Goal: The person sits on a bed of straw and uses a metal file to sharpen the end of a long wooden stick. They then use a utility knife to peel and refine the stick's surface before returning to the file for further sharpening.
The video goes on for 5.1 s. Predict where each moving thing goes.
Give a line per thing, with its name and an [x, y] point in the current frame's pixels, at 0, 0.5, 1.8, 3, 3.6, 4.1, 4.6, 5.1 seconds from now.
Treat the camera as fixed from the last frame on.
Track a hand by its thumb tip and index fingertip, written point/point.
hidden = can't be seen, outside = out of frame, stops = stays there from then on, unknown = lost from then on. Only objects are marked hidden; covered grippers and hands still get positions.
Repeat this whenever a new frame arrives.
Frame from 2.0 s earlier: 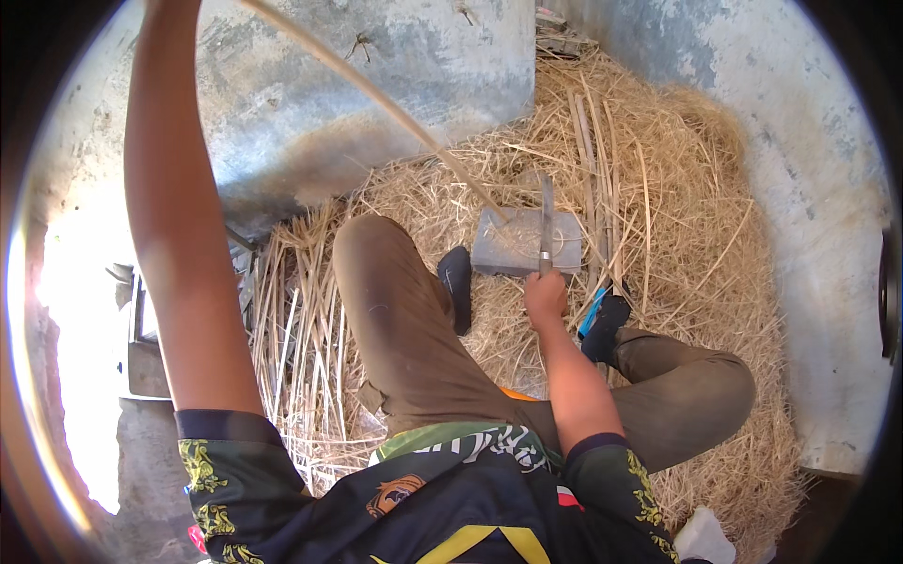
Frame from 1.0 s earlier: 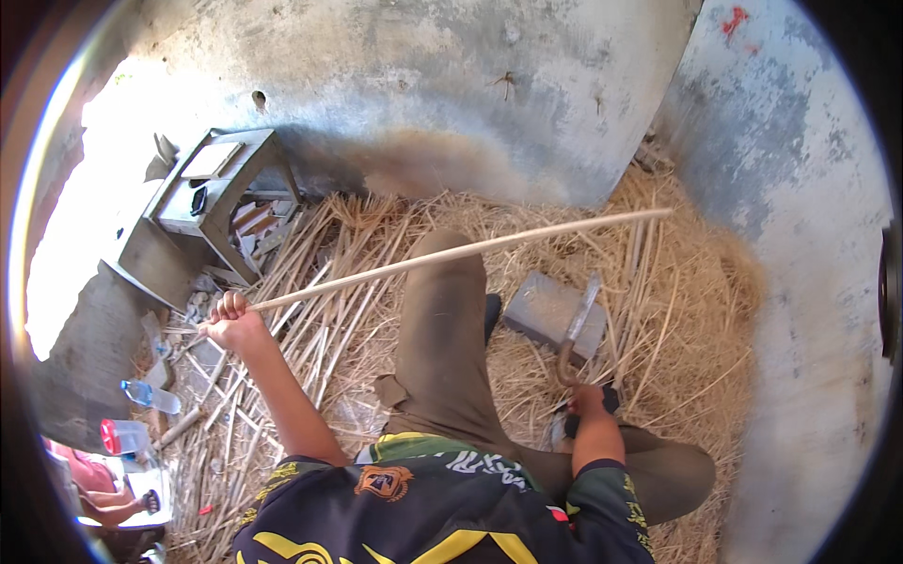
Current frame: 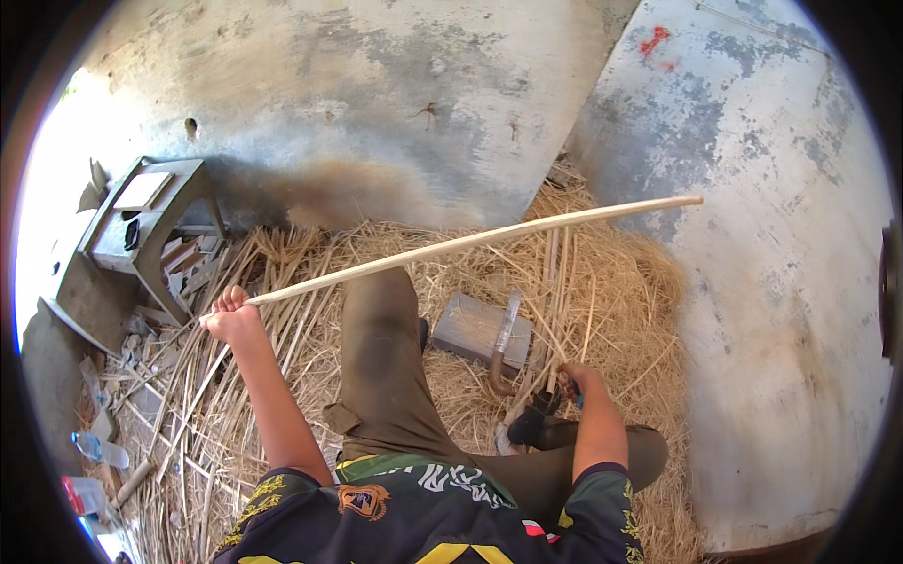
long pale wooden stick: [451, 247] [549, 266] [569, 277] [582, 320] [568, 354] [599, 336] [561, 326] [523, 339]
blue utility knife: [576, 395] [655, 285] [591, 295] [638, 285] [690, 299] [684, 330] [643, 314] [574, 335]
left hand: [202, 324]/[218, 312] [283, 278]/[307, 271] [532, 340]/[531, 341] [527, 374]/[519, 374] [460, 411]/[455, 406] [432, 425]/[427, 420] [568, 331]/[564, 349] [532, 340]/[523, 348]
right hand: [564, 372]/[567, 383] [670, 235]/[652, 246] [580, 295]/[585, 305] [642, 277]/[633, 302] [685, 298]/[676, 314] [687, 290]/[675, 299] [624, 299]/[618, 313] [566, 317]/[565, 335]

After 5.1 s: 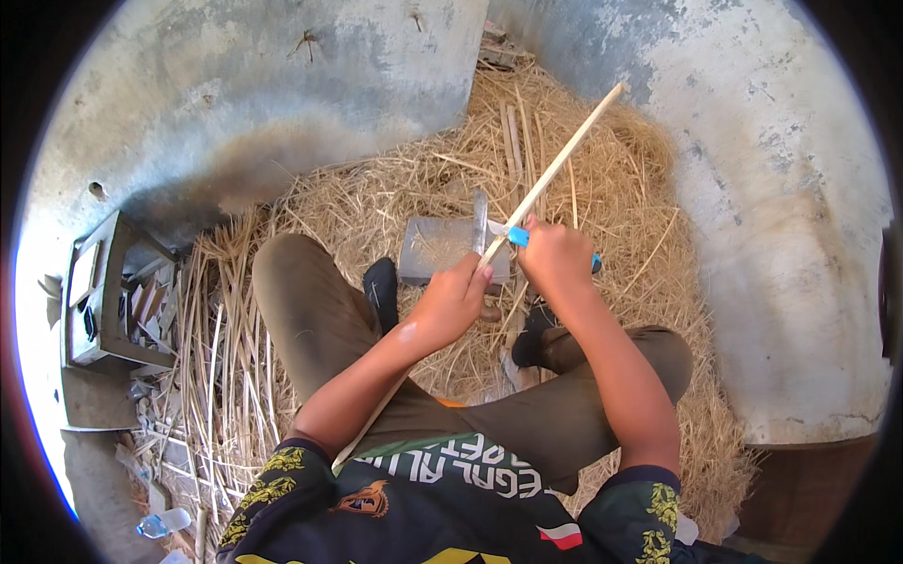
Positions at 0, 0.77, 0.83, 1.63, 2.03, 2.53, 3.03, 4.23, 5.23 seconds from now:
long pale wooden stick: [480, 266] [496, 286] [490, 283] [531, 306] [515, 305] [477, 267] [483, 259] [540, 321] [470, 293]
blue utility knife: [543, 245] [573, 239] [564, 246] [691, 190] [704, 217] [532, 263] [543, 241] [734, 254] [510, 281]
left hand: [491, 265]/[484, 277] [500, 294]/[492, 300] [497, 290]/[489, 297] [514, 332]/[503, 334] [515, 315]/[510, 326] [483, 270]/[484, 287] [481, 273]/[481, 287] [510, 353]/[502, 358] [477, 275]/[488, 290]
right hand: [529, 222]/[535, 243] [572, 220]/[574, 239] [556, 226]/[559, 246] [687, 188]/[688, 198] [694, 208]/[694, 221] [516, 235]/[528, 260] [533, 220]/[540, 243] [726, 246]/[726, 255] [513, 297]/[515, 265]

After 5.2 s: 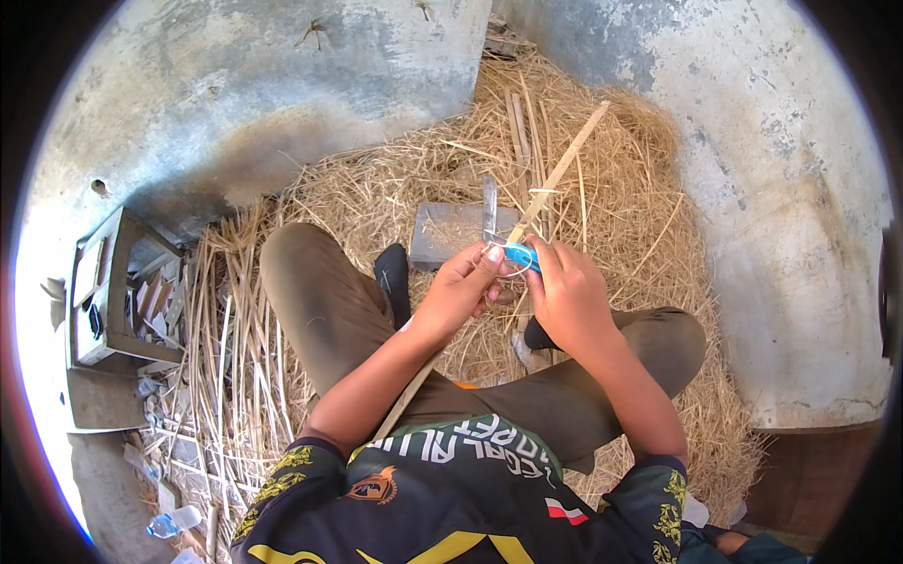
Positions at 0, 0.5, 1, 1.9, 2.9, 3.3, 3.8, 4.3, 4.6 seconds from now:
long pale wooden stick: [491, 271] [494, 267] [502, 272] [500, 271] [497, 245] stops
blue utility knife: [531, 259] [530, 267] [532, 275] stops
left hand: [499, 252]/[509, 268] [498, 254]/[509, 277] [494, 262]/[503, 285] [502, 263]/[508, 274] [502, 260]/[507, 250] [511, 273]/[507, 268] [509, 270]/[510, 266] [502, 270]/[504, 265] [489, 267]/[493, 259]
right hand: [533, 275]/[535, 243] [533, 283]/[535, 255] [533, 290]/[541, 275] [541, 291]/[542, 265] stops

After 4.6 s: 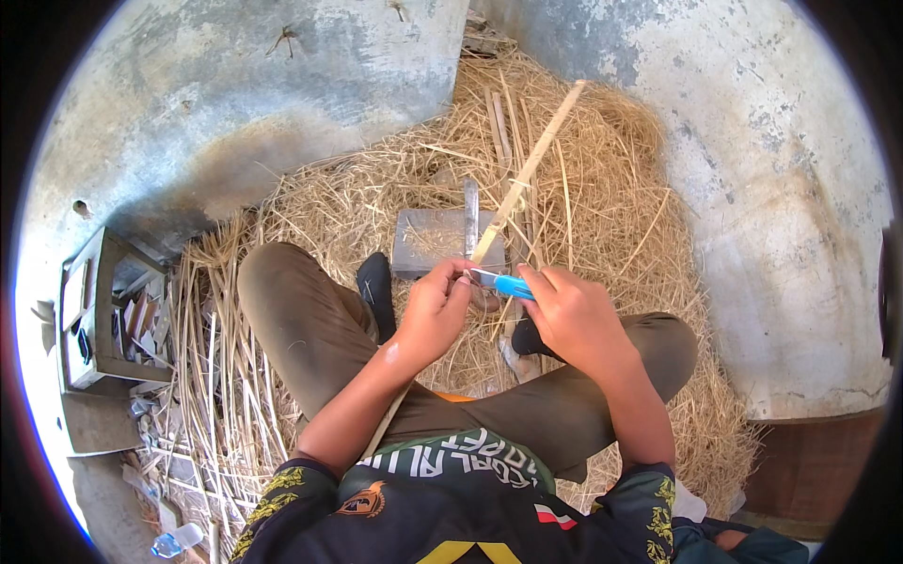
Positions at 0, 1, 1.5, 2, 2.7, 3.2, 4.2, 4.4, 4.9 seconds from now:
blue utility knife: [522, 289] [523, 294] [517, 295] [514, 302] [518, 297] [515, 301] [519, 297] [515, 301] [509, 305]
left hand: [470, 280]/[474, 271] [489, 283]/[493, 279] [484, 290]/[480, 282] [477, 298]/[472, 289] [482, 296]/[479, 287] [482, 301]/[479, 290] [483, 296]/[480, 286] [480, 300]/[479, 290] [476, 303]/[472, 297]
right hand: [527, 303]/[525, 272] [526, 309]/[524, 276] [528, 307]/[525, 277] [527, 312]/[521, 286] [533, 308]/[526, 280] [535, 309]/[524, 281] [531, 308]/[525, 281] [532, 309]/[522, 283] [526, 314]/[518, 289]

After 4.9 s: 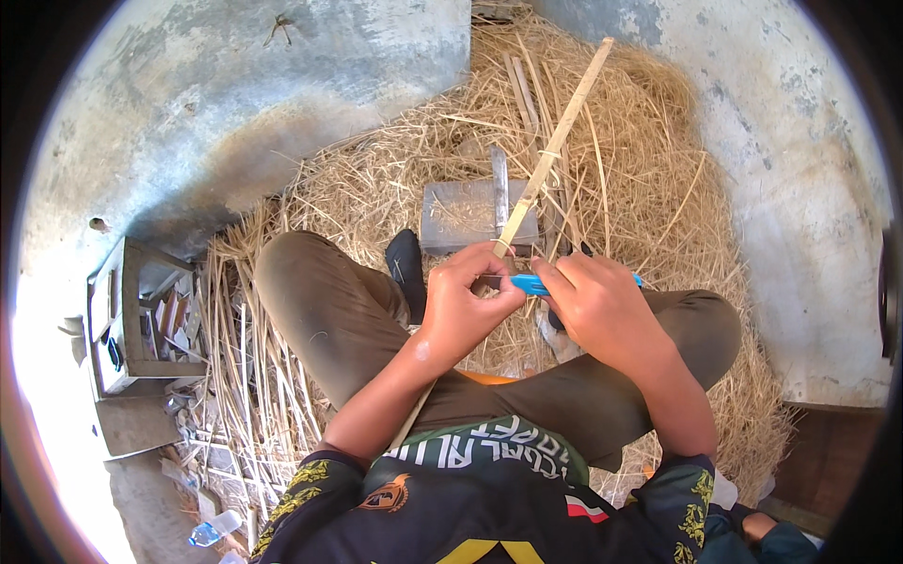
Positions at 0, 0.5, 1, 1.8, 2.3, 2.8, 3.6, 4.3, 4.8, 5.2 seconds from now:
long pale wooden stick: [499, 250] [506, 245] [492, 231] [500, 225] [500, 229] [513, 238] [491, 230] [472, 225] [494, 229] [544, 257]
blue utility knife: [542, 285] [544, 279] [540, 261] [534, 251] [526, 261] [530, 273] [605, 218] [590, 249] [629, 237] [618, 229]
left hand: [506, 283]/[502, 276] [505, 283]/[505, 270] [495, 253]/[500, 244] [494, 248]/[494, 243] [483, 240]/[502, 240] [487, 245]/[519, 250] [485, 238]/[491, 227] [464, 228]/[479, 236] [498, 245]/[507, 250] [532, 290]/[540, 295]
right hand: [561, 294]/[551, 267] [561, 291]/[552, 261] [568, 285]/[574, 263] [565, 280]/[567, 273] [557, 291]/[548, 275] [558, 265]/[543, 293] [603, 232]/[587, 252] [587, 276]/[559, 252] [582, 240]/[580, 219] [578, 224]/[569, 218]

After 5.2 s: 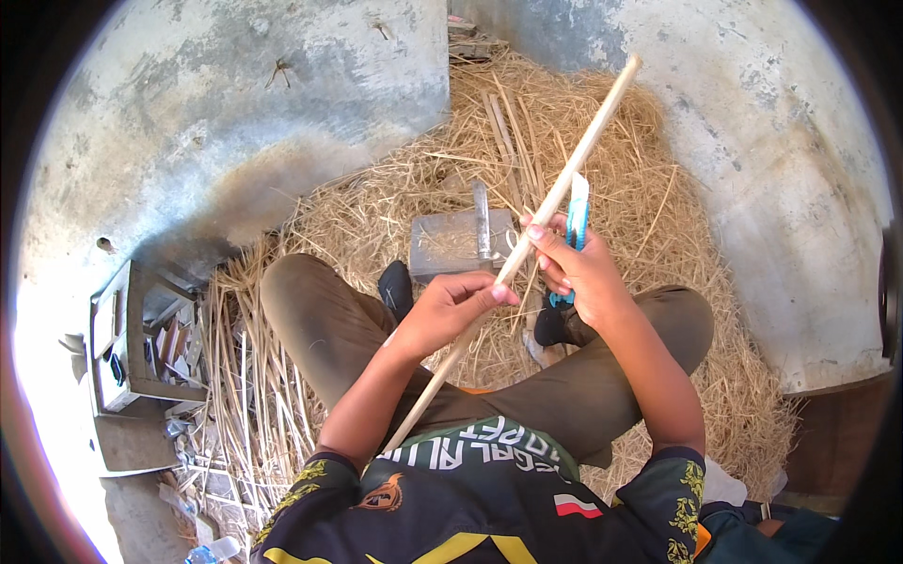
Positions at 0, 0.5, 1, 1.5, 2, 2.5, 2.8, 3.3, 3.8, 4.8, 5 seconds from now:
long pale wooden stick: [512, 264] [544, 266] [524, 268] [502, 257] [504, 266] [547, 263] [519, 244] [484, 240] [525, 244] [520, 247] [513, 238]
blue utility knife: [576, 233] [618, 220] [626, 217] [549, 245] [572, 208] [717, 173] [608, 174] [534, 215] [630, 133] [575, 217] [586, 169]
left hand: [503, 293]/[512, 300] [466, 278]/[471, 262] [507, 295]/[519, 305] [496, 284]/[504, 290] [499, 288]/[504, 295] [515, 317]/[517, 327] [499, 287]/[508, 301] [476, 274]/[482, 286] [499, 302]/[500, 313] [498, 297]/[498, 316] [493, 294]/[494, 313]
right hand: [538, 231]/[533, 229] [600, 194]/[575, 216] [601, 198]/[582, 210] [541, 227]/[558, 247] [572, 177]/[583, 203] [707, 172]/[706, 184] [604, 168]/[607, 172] [524, 192]/[536, 213] [636, 115]/[636, 137] [575, 176]/[587, 207] [590, 134]/[597, 169]

